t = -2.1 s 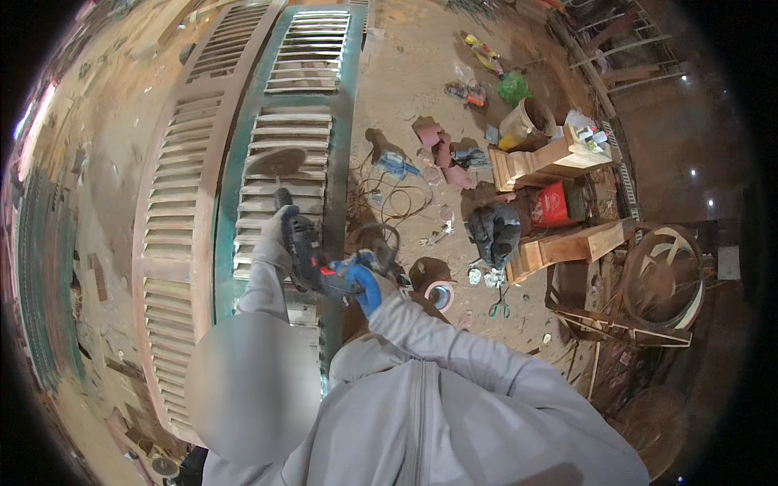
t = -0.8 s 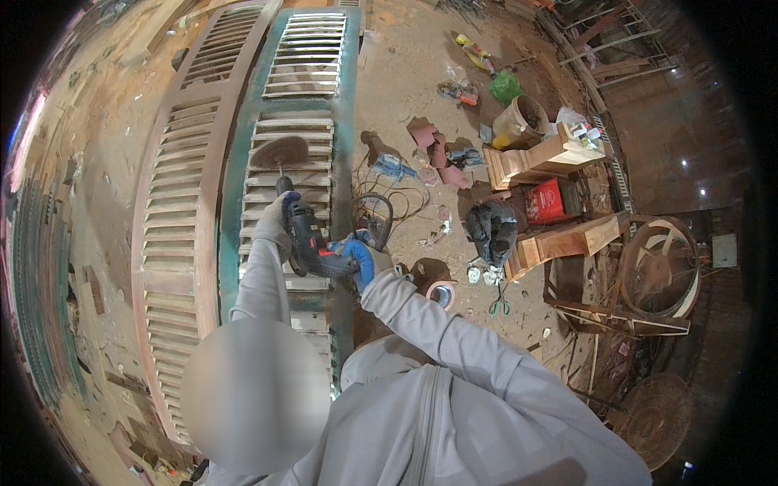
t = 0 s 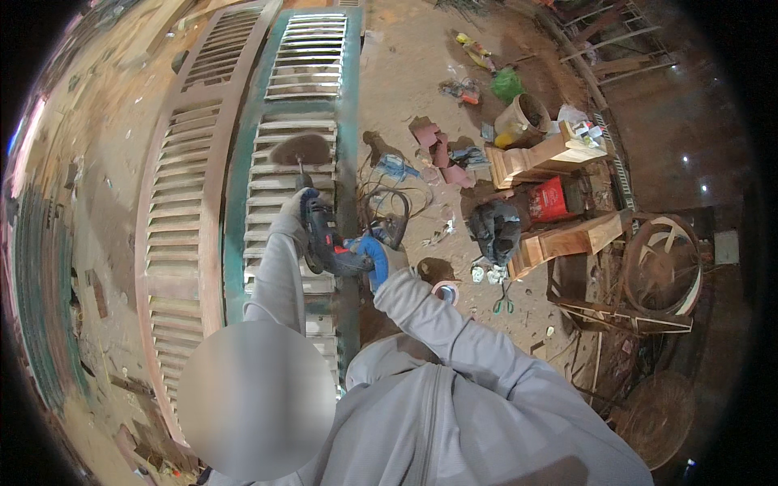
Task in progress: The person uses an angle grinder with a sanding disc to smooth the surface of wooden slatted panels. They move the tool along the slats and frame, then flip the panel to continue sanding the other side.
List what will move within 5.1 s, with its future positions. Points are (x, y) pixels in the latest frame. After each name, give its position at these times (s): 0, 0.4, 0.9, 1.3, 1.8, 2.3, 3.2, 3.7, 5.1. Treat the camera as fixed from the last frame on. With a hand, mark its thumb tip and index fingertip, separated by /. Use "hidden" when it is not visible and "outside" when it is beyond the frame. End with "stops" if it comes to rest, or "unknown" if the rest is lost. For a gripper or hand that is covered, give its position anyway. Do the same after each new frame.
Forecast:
blue-grey power drill with sanding disc: (319, 226) (328, 219) (282, 240) (333, 214) (317, 209) (300, 208) (325, 203) (310, 207) (291, 186)
left hand: (314, 189)/(318, 194) (320, 180)/(325, 188) (266, 206)/(269, 213) (329, 179)/(334, 185) (312, 177)/(316, 183) (287, 176)/(290, 183) (321, 169)/(325, 178) (304, 174)/(309, 180) (278, 161)/(283, 169)
right hand: (360, 243)/(364, 240) (363, 248)/(364, 244) (318, 269)/(318, 269) (362, 255)/(365, 248) (351, 235)/(351, 233) (333, 226)/(332, 225) (362, 236)/(364, 231) (347, 222)/(348, 218) (332, 192)/(333, 194)

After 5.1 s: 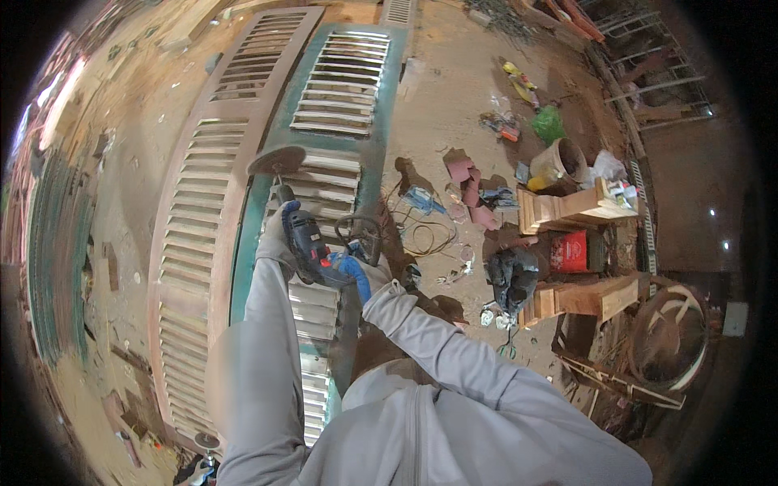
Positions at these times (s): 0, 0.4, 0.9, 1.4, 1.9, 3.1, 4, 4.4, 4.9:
blue-grey power drill with sanding disc: (303, 236) (303, 242) (360, 260) (364, 231) (316, 207) (345, 348) (462, 399) (466, 399) (473, 363)
louvered wooden panel with one teal and white side: (304, 241) (304, 241) (304, 241) (304, 241) (304, 241) (304, 241) (299, 257) (303, 276) (246, 287)
left hand: (294, 202)/(298, 211) (284, 212)/(290, 218) (343, 230)/(352, 235) (346, 201)/(351, 208) (304, 174)/(309, 181) (311, 346)/(316, 337) (450, 423)/(453, 411) (459, 422)/(460, 413) (478, 391)/(481, 378)
right hand: (341, 255)/(343, 254) (350, 251)/(350, 249) (415, 282)/(415, 273) (406, 266)/(399, 265) (352, 226)/(350, 222) (457, 285)/(427, 272) (366, 218)/(337, 231) (380, 194)/(328, 218) (286, 158)/(243, 184)

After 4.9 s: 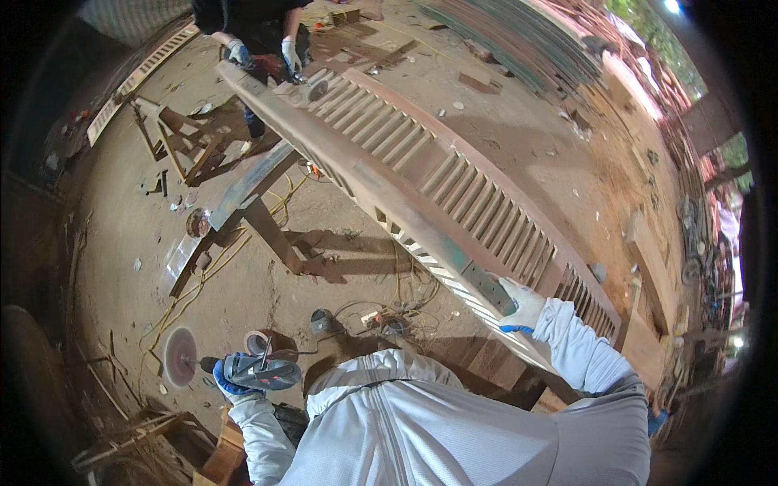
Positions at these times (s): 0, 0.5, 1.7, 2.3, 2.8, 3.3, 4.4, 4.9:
blue-grey power drill with sanding disc: (247, 371) (259, 391) (255, 375) (253, 384) (227, 371) (249, 319) (334, 310) (426, 366)
louvered wooden panel with one teal and white side: (419, 233) (445, 217) (425, 260) (403, 281) (409, 288) (424, 294) (445, 315) (445, 315)
left hand: (219, 358)/(229, 369) (227, 385)/(241, 391) (221, 369)/(236, 383) (222, 372)/(236, 385) (234, 359)/(233, 366) (238, 297)/(241, 312) (351, 293)/(334, 299) (444, 346)/(436, 357)
right hand: (500, 325)/(499, 277) (525, 250)/(516, 231) (491, 264)/(488, 262) (447, 264)/(443, 254) (442, 256)/(449, 249) (426, 337)/(443, 313) (377, 438)/(385, 404) (458, 483)/(464, 470)

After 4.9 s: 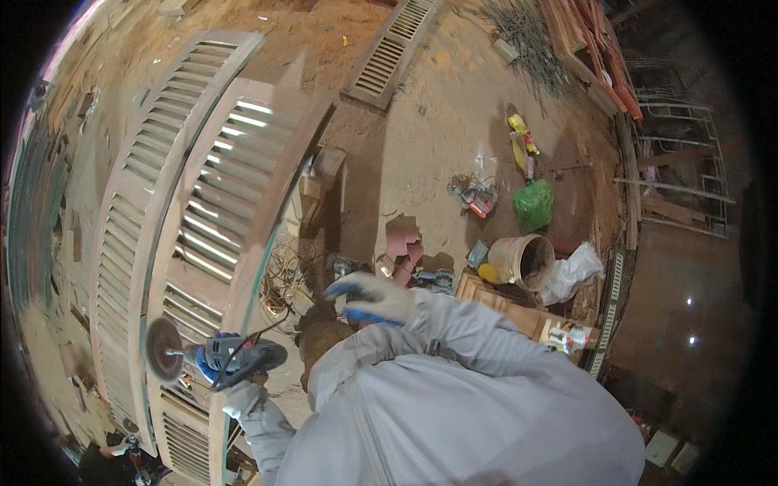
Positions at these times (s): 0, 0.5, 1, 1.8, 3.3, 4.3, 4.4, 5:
blue-grey power drill with sanding disc: (227, 354) (266, 277) (315, 187) (305, 118) (313, 48) (308, 69) (309, 70) (292, 60)
left hand: (201, 349)/(215, 350) (233, 267)/(246, 274) (279, 181)/(285, 186) (272, 134)/(278, 126) (291, 82)/(292, 79) (293, 104)/(294, 101) (293, 105)/(294, 102) (272, 92)/(277, 85)
right hand: (347, 308)/(333, 291) (506, 165)/(497, 143) (402, 118)/(358, 101) (361, 54)/(323, 57) (326, 1)/(317, 4) (306, 26)/(296, 29) (307, 27)/(297, 30) (293, 22)/(286, 24)

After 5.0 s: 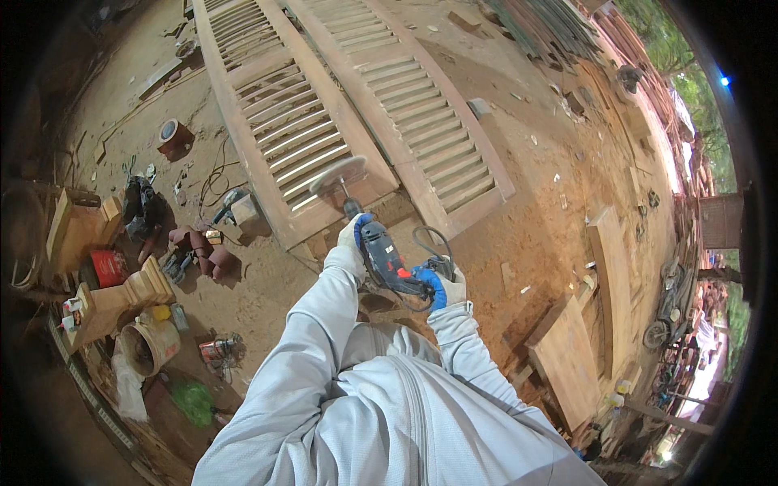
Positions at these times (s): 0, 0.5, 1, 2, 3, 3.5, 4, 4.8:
blue-grey power drill with sanding disc: (377, 247) (363, 258) (387, 220) (359, 230) (350, 235) (381, 212) (362, 209) (342, 215)
left hand: (364, 213)/(368, 221) (344, 224)/(349, 227) (375, 186)/(382, 195) (340, 198)/(349, 207) (332, 205)/(339, 212) (365, 181)/(372, 189) (346, 180)/(352, 188) (326, 188)/(333, 195)
right hand: (419, 271)/(425, 263) (416, 284)/(421, 274) (428, 251)/(433, 242) (406, 233)/(410, 226) (403, 248)/(406, 238) (434, 229)/(438, 221) (406, 216)/(411, 211) (389, 216)/(393, 211)

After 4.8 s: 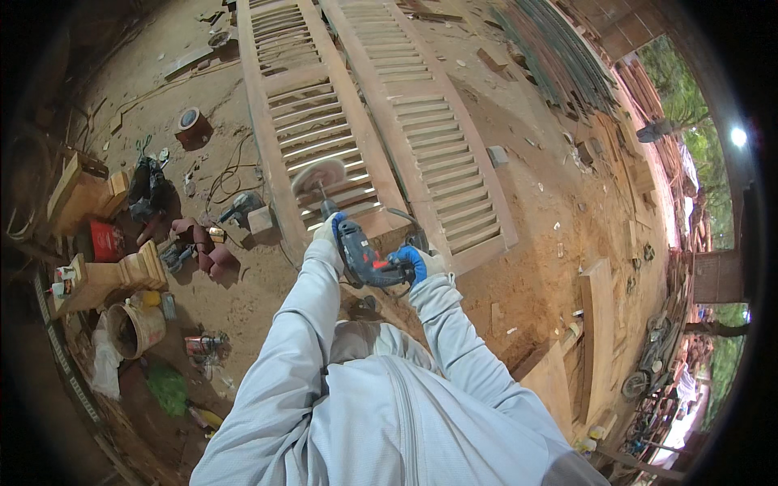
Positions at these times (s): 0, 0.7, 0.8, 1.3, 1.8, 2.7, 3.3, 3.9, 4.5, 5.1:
blue-grey power drill with sanding disc: (354, 243) (381, 235) (386, 229) (360, 225) (350, 232) (380, 206) (360, 212) (346, 209) (344, 216) (340, 219)
left hand: (341, 214)/(346, 221) (372, 205)/(377, 213) (375, 198)/(380, 206) (347, 198)/(353, 205) (337, 203)/(343, 211) (371, 176)/(375, 183) (354, 182)/(360, 190) (337, 182)/(342, 190) (334, 185)/(338, 193) (329, 189)/(335, 197)
right hand: (399, 252)/(403, 247) (432, 250)/(435, 246) (433, 248)/(438, 244) (407, 232)/(411, 230) (400, 235)/(403, 233) (426, 233)/(431, 228) (406, 225)/(412, 219) (391, 208)/(394, 205) (391, 221)/(394, 218) (388, 225)/(393, 219)

